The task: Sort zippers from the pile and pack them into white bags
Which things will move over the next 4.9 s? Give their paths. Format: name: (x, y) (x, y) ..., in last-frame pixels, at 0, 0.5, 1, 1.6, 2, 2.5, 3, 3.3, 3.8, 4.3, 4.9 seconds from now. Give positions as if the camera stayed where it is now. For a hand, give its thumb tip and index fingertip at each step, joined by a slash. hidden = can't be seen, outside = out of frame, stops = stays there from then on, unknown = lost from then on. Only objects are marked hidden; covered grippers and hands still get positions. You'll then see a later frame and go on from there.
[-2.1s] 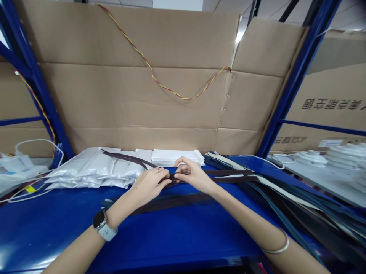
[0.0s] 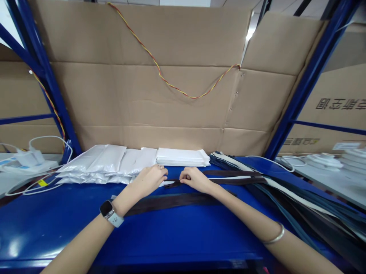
dark brown zipper: (213, 180) (215, 174) (213, 174) (163, 158) (162, 183) (166, 177) (170, 175) (192, 152) (177, 195) hidden hidden
left hand: (167, 176)/(167, 177) (169, 170)/(168, 179) (175, 173)/(172, 181) (108, 143)/(102, 148) (160, 160)/(158, 163) (178, 181)/(175, 184) (167, 179)/(164, 182) (137, 160)/(137, 163) (113, 191)/(108, 194) (158, 178)/(155, 181) (169, 187)/(169, 188)
right hand: (182, 181)/(181, 183) (186, 172)/(186, 173) (177, 179)/(177, 183) (207, 168)/(206, 170) (190, 177)/(188, 182) (184, 178)/(179, 181) (196, 164)/(198, 161) (243, 141)/(252, 142) (237, 177)/(231, 174) (209, 171)/(206, 169) (182, 185)/(181, 186)

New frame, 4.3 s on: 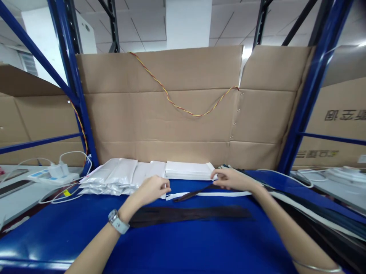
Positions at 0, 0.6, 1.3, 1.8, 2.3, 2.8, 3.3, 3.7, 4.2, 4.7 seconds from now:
dark brown zipper: (214, 187) (224, 187) (222, 191) (218, 190) (170, 169) (168, 175) (174, 179) (176, 177) (185, 178) (188, 205)
left hand: (169, 189)/(166, 192) (178, 198)/(178, 200) (180, 186)/(179, 189) (184, 187)/(182, 194) (127, 155)/(122, 160) (183, 184)/(180, 189) (191, 196)/(186, 197) (184, 195)/(183, 197) (157, 179)/(153, 185) (142, 190)/(132, 193)
right hand: (216, 184)/(213, 182) (191, 197)/(190, 197) (190, 185)/(190, 184) (183, 192)/(183, 196) (213, 181)/(214, 182) (198, 192)/(196, 193) (193, 195)/(193, 185) (192, 195)/(192, 187) (222, 182)/(220, 177) (242, 186)/(235, 178)

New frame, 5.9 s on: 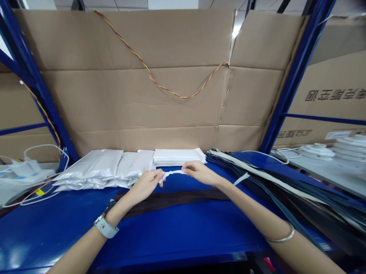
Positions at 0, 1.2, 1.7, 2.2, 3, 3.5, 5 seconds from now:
white zipper: (197, 174) (154, 160) (152, 162) (157, 170) (169, 169) (169, 177) (165, 159)
left hand: (164, 171)/(163, 184) (110, 153)/(106, 154) (104, 154)/(99, 154) (110, 151)/(98, 148) (176, 180)/(175, 185) (172, 183)/(173, 186) (130, 165)/(127, 167)
right hand: (184, 171)/(184, 176) (201, 167)/(200, 168) (199, 168)/(197, 171) (194, 170)/(194, 173) (179, 179)/(178, 173) (179, 182)/(172, 174) (212, 153)/(207, 147)

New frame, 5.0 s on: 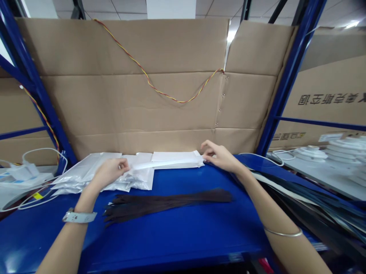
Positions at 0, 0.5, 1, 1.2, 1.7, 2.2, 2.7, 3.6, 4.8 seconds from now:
white zipper: (163, 163) (168, 187) (166, 195) (165, 196) (166, 194) (169, 166) (187, 159) (181, 155) (176, 158)
bundle of dark zippers: (167, 203) (167, 203) (167, 203) (167, 203) (163, 200) (168, 168) (188, 160) (180, 153) (181, 172)
left hand: (128, 168)/(125, 171) (113, 196)/(112, 202) (119, 196)/(116, 199) (125, 211)/(136, 189) (133, 209)/(143, 201) (137, 179)/(139, 180) (177, 190)/(174, 193) (159, 158)/(159, 160) (181, 169)/(181, 179)
right hand: (208, 157)/(203, 151) (223, 175)/(213, 172) (212, 183)/(205, 172) (197, 202)/(183, 180) (181, 200)/(177, 199) (177, 175)/(185, 182) (206, 143)/(191, 138) (192, 158)/(200, 162) (181, 150)/(179, 159)

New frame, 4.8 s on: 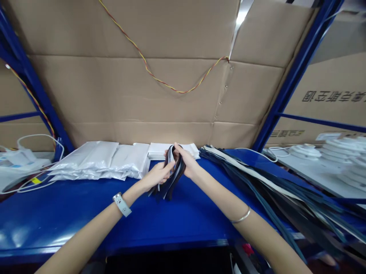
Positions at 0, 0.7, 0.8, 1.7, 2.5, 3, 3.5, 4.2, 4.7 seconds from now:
white zipper: (170, 152) (173, 150) (169, 155) (156, 160) (205, 144) (203, 144) (195, 155) (185, 190) (182, 186)
bundle of dark zippers: (174, 166) (176, 174) (174, 176) (168, 164) (215, 157) (214, 156) (205, 163) (189, 184) (183, 186)
white bubble mailer bag: (172, 148) (172, 148) (172, 148) (172, 148) (172, 149) (173, 142) (159, 150) (137, 190) (140, 190)
left hand: (175, 162)/(174, 172) (168, 161)/(166, 153) (170, 164)/(170, 155) (157, 155)/(156, 157) (183, 150)/(181, 149) (185, 144)/(184, 144) (179, 151)/(178, 152) (161, 189)/(162, 184) (161, 199)/(166, 179)
right hand: (175, 144)/(173, 153) (164, 163)/(173, 153) (162, 168)/(168, 153) (161, 169)/(161, 156) (211, 147)/(209, 147) (206, 147)/(206, 146) (191, 158)/(186, 159) (191, 203)/(181, 172) (184, 189)/(180, 184)

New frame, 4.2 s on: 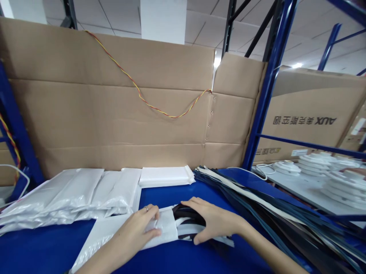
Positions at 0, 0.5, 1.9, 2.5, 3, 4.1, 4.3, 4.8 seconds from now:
bundle of dark zippers: (192, 221) (184, 224) (180, 232) hidden hidden hidden hidden hidden
white bubble mailer bag: (127, 236) (131, 235) (130, 237) (136, 227) (150, 224) (149, 246) (140, 245) (99, 204)
left hand: (159, 231)/(159, 223) (159, 247)/(164, 215) (157, 242)/(160, 217) (158, 229)/(157, 202) (162, 183)/(156, 171) (155, 184)/(160, 192) (144, 178)/(147, 185) (119, 179)/(123, 178)
right hand: (198, 249)/(181, 204) (186, 228)/(181, 222) (182, 228)/(175, 230) (191, 206)/(187, 200) (173, 180)/(169, 175) (164, 203)/(162, 199) (160, 205)/(151, 209) (119, 206)/(119, 201)

